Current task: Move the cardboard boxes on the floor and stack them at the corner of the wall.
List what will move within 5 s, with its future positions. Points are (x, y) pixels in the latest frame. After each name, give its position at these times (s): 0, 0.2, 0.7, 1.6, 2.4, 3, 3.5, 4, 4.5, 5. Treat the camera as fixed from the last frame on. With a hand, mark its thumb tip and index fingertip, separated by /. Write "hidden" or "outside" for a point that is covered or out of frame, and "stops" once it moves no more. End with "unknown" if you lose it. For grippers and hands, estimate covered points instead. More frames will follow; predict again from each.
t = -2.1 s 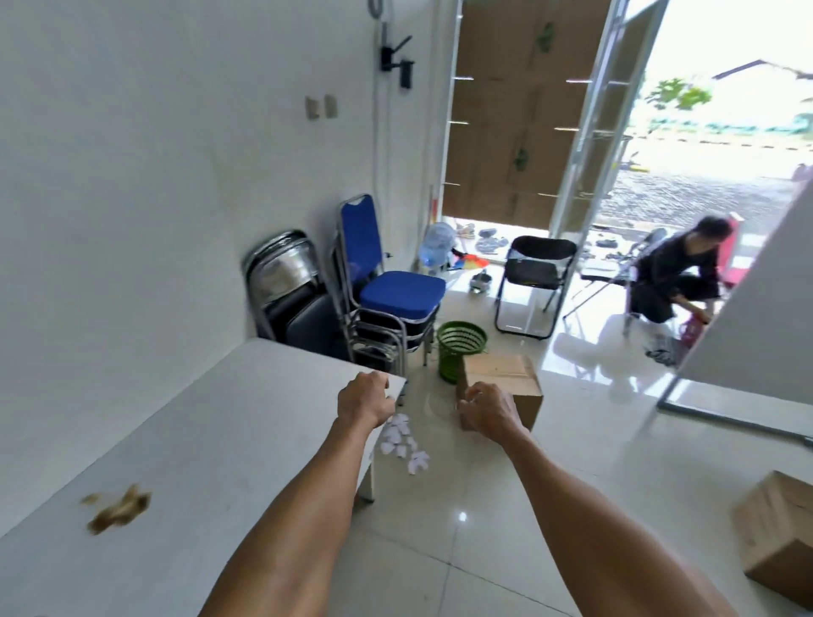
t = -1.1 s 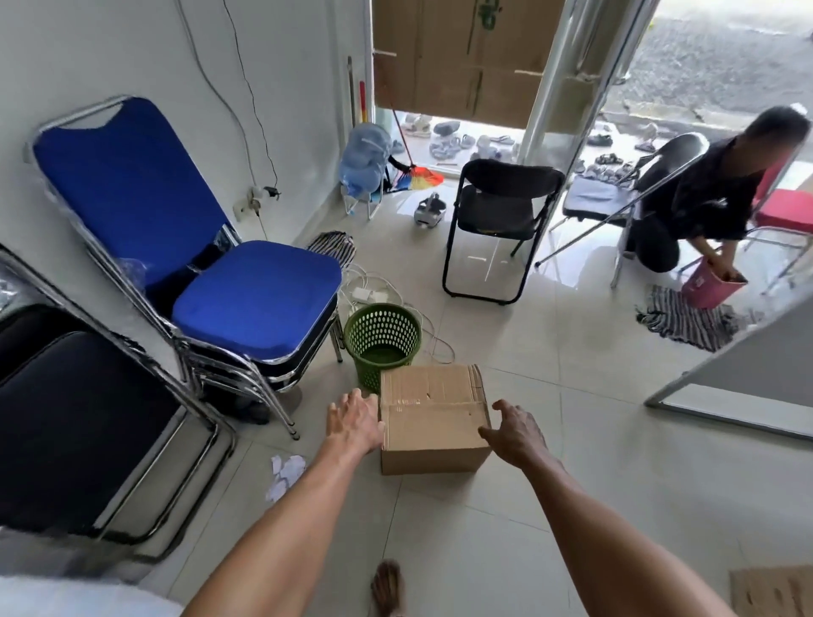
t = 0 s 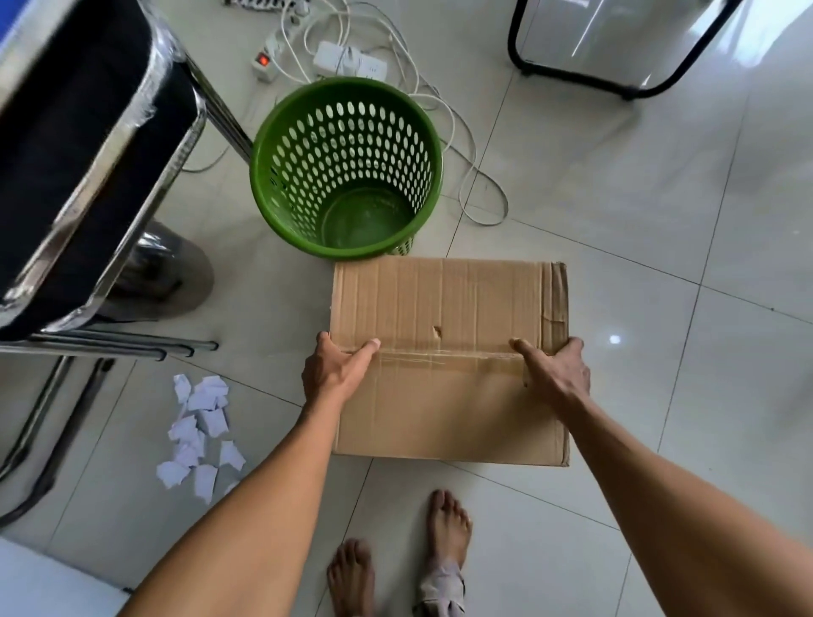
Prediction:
brown cardboard box: (448, 360) (452, 362) (478, 402) hidden hidden hidden hidden hidden hidden hidden
left hand: (373, 337)/(326, 338) (374, 336)/(326, 339) (379, 359)/(326, 361) unknown
right hand: (518, 338)/(560, 348) (518, 338)/(563, 347) (560, 375)/(619, 395) unknown

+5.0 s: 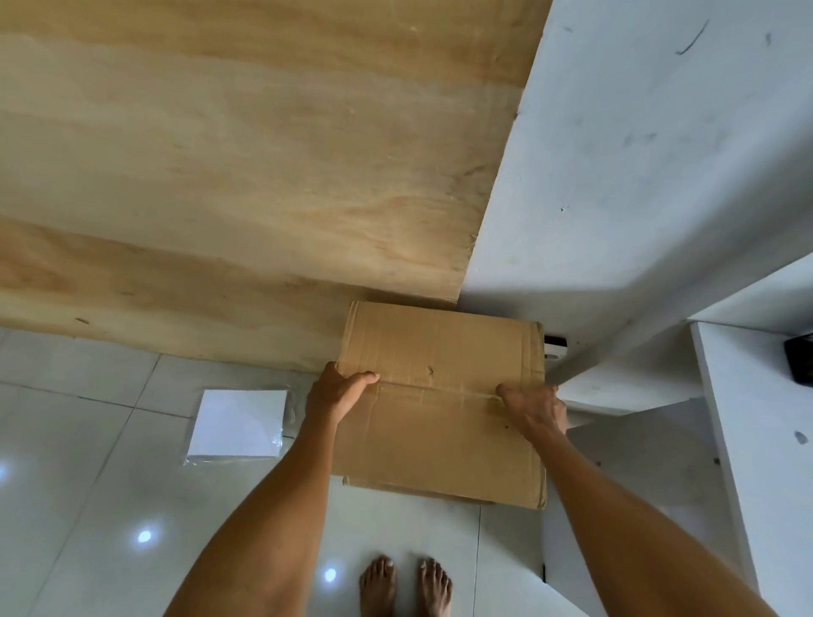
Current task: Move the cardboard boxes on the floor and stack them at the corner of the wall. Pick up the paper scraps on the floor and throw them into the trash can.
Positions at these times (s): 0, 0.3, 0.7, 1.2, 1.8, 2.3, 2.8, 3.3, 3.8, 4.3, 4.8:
brown cardboard box: (441, 401) (437, 407) (439, 413) (437, 411) (500, 404) (500, 404) hidden hidden hidden hidden hidden
left hand: (377, 371)/(335, 367) (379, 382)/(337, 379) (383, 392)/(344, 386) (385, 396)/(343, 387) (482, 346)/(456, 285) outside unknown
right hand: (497, 388)/(541, 393) (494, 394)/(534, 395) (491, 404)/(533, 399) (484, 402)/(542, 388) (574, 350)/(648, 329) unknown

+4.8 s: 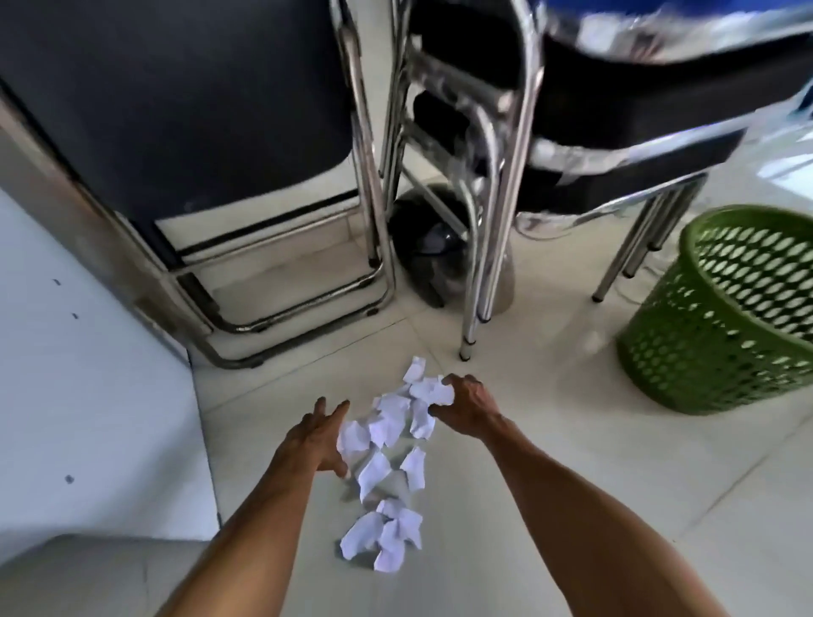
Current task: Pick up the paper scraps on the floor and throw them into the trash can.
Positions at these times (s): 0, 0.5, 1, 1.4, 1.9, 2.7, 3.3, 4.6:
pile of white paper scraps: (391, 458) (388, 449) (379, 449) (384, 439) (389, 467) (400, 484) (386, 449) (541, 396)
left hand: (347, 473)/(345, 398) (366, 472)/(365, 414) (365, 454)/(369, 425) (375, 446)/(376, 417) (385, 476)/(357, 404) (396, 504)/(395, 421) (383, 518)/(370, 425) (540, 411)/(543, 386)
right hand: (428, 408)/(444, 385) (393, 428)/(406, 390) (379, 465)/(379, 428) (408, 439)/(392, 429) (409, 385)/(402, 368) (412, 551)/(391, 454) (394, 485)/(392, 415) (562, 408)/(565, 401)

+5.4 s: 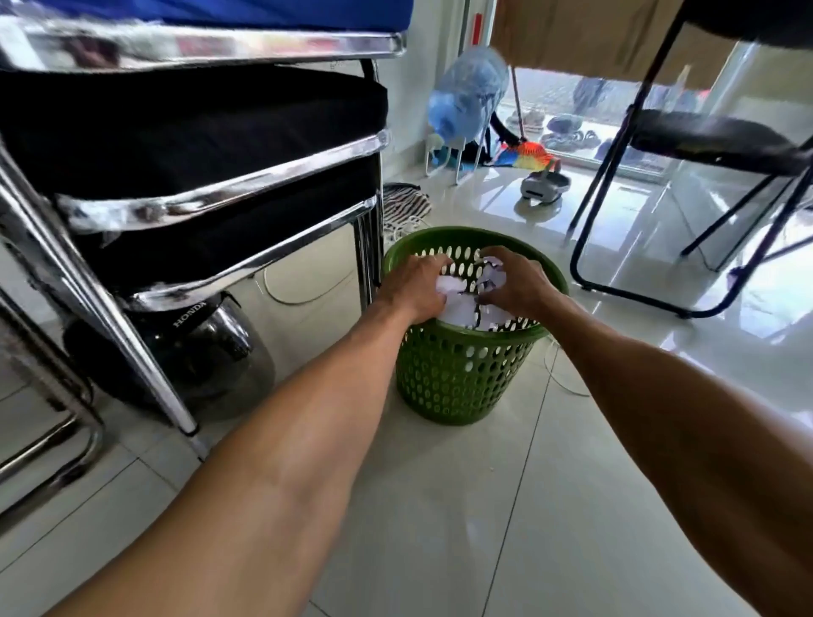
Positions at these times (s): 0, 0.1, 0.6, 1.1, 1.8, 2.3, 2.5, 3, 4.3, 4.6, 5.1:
pile of white paper scraps: (466, 300) (469, 319) hidden hidden hidden hidden hidden hidden hidden hidden hidden
left hand: (444, 295)/(446, 261) (442, 298)/(443, 257) (335, 399)/(328, 351) outside outside outside outside outside outside outside outside
right hand: (475, 299)/(481, 257) (473, 302)/(477, 264) (396, 320)/(400, 290) outside (177, 556)/(165, 560) outside outside outside outside outside outside

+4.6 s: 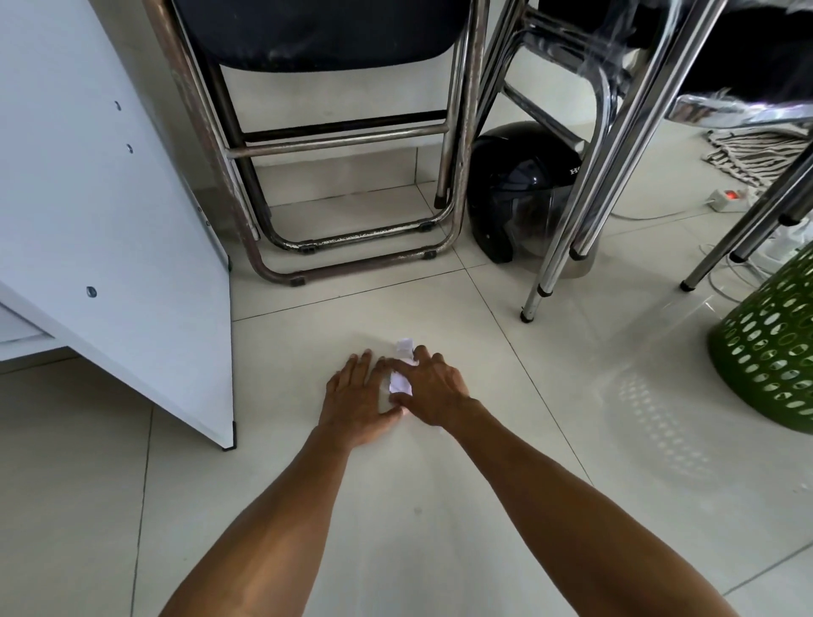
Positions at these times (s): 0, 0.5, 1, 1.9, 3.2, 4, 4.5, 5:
green plastic trash basket: (770, 346) (770, 346) (770, 346) (770, 346) (770, 346) outside outside (458, 241)
small bunch of white paper scraps: (403, 373) (441, 378) (451, 410) (404, 478) outside hidden hidden hidden
left hand: (402, 405)/(379, 354) (404, 403)/(378, 354) (405, 404)/(378, 353) (405, 404)/(379, 353) outside outside (647, 341)/(628, 336) (306, 240)/(309, 238)
right hand: (395, 392)/(393, 364) (451, 385)/(458, 389) (445, 446)/(443, 404) (387, 496)/(408, 472) outside outside outside (603, 276)/(589, 272)

